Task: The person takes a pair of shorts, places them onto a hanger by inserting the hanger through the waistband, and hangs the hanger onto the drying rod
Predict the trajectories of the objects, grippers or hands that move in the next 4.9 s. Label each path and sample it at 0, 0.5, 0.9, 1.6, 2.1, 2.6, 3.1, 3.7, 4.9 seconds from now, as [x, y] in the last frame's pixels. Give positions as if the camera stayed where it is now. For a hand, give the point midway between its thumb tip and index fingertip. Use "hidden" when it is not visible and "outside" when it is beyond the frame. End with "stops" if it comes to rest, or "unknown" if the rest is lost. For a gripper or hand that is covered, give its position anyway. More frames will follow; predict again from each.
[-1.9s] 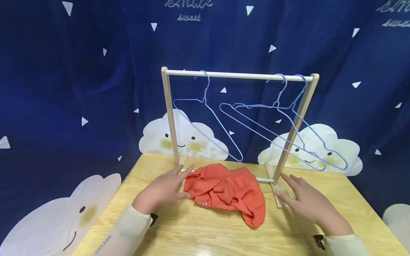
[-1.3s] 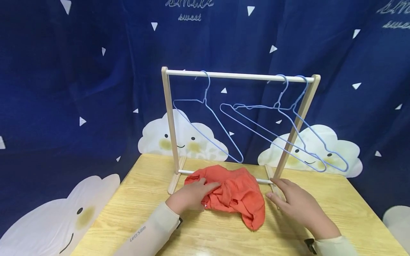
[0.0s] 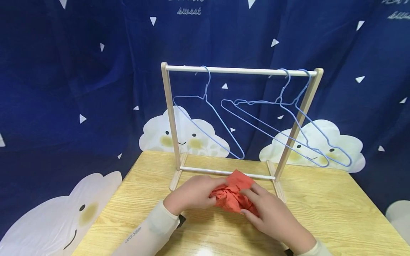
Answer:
orange-red drawstring shorts: [234, 193] [230, 193] [226, 199] [228, 204] [226, 189] [223, 187] [225, 195] [228, 200] [230, 197]
left hand: [223, 192] [227, 185] [231, 184] [228, 186] [212, 167] [204, 166] [208, 185] [205, 187] [198, 176]
right hand: [241, 203] [239, 203] [241, 198] [249, 192] [269, 189] [271, 188] [273, 184] [270, 185] [275, 185]

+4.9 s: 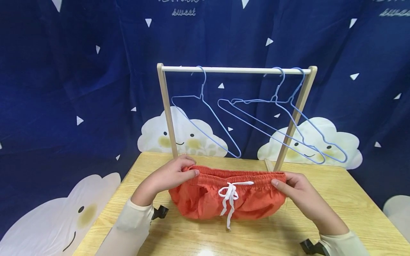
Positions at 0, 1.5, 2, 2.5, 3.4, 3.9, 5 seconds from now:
orange-red drawstring shorts: [227, 195] [224, 194] [223, 196] [220, 199] [219, 208] stops
left hand: [196, 175] [198, 160] [199, 169] [200, 171] [205, 175] stops
right hand: [272, 183] [272, 178] [273, 177] [267, 185] [260, 158] [237, 130] [220, 129]

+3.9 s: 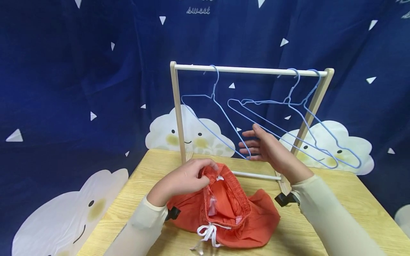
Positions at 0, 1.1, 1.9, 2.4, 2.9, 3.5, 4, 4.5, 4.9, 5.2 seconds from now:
orange-red drawstring shorts: [227, 208] [226, 209] [225, 209] [224, 206] [222, 205] [220, 203] [217, 199] [214, 196] stops
blue wire hanger: [215, 114] [214, 113] [227, 113] [245, 133] [254, 149] [265, 157] [270, 160] [272, 167] [272, 173] [270, 175]
left hand: [213, 175] [214, 176] [213, 174] [210, 172] [209, 169] [206, 166] [202, 163] [199, 160] [199, 157] [204, 159]
right hand: [248, 131] [230, 130] [245, 136] [261, 159] [271, 175] [285, 181] [295, 183] [303, 188] [303, 192] [301, 194]

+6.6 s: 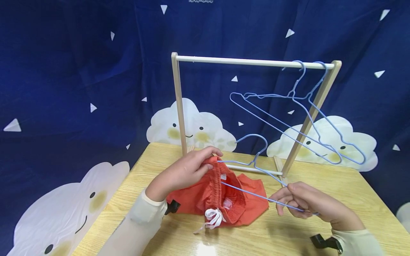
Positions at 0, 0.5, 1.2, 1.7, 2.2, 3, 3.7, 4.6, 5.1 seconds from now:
blue wire hanger: [251, 178] [246, 179] [247, 174] [246, 175] [247, 175] [246, 176] [240, 177] [238, 174] [235, 167]
right hand: [281, 193] [275, 194] [277, 192] [277, 192] [279, 191] [275, 192] [268, 196] [245, 205] [245, 210]

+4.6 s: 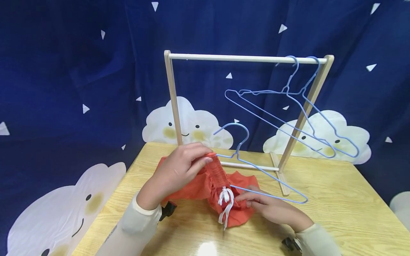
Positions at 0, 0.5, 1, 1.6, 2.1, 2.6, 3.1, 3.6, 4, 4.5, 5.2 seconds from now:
orange-red drawstring shorts: [215, 189] [213, 187] [215, 183] [225, 180] [226, 184] [225, 188] [228, 195] [232, 202] [242, 209] [243, 206] [244, 206]
blue wire hanger: [234, 171] [232, 164] [223, 154] [220, 146] [224, 153] [229, 157] [239, 163] [248, 172] [259, 183] [266, 177] [273, 172]
left hand: [215, 160] [213, 156] [207, 150] [204, 150] [207, 152] [213, 156] [221, 163] [230, 172] [242, 184] [235, 177] [219, 176]
right hand: [242, 201] [243, 206] [267, 190] [294, 177] [292, 173] [280, 173] [274, 172] [268, 177] [264, 183] [272, 179] [281, 175]

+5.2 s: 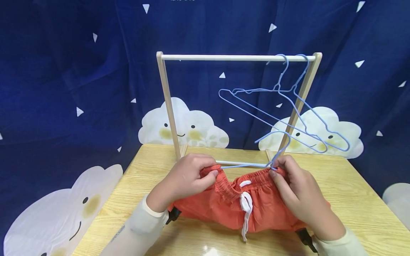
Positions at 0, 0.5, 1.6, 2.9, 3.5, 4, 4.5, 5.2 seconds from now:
orange-red drawstring shorts: [238, 202] [239, 207] [235, 197] [233, 189] [239, 178] [237, 176] [237, 175] [244, 168]
blue wire hanger: [267, 169] [260, 173] [241, 156] [237, 149] [255, 133] [255, 133] [256, 132] [257, 120]
left hand: [214, 174] [220, 178] [202, 161] [203, 152] [190, 145] [187, 143] [186, 137] [192, 135]
right hand: [274, 171] [267, 173] [278, 168] [288, 162] [303, 154] [304, 153] [304, 153] [306, 143]

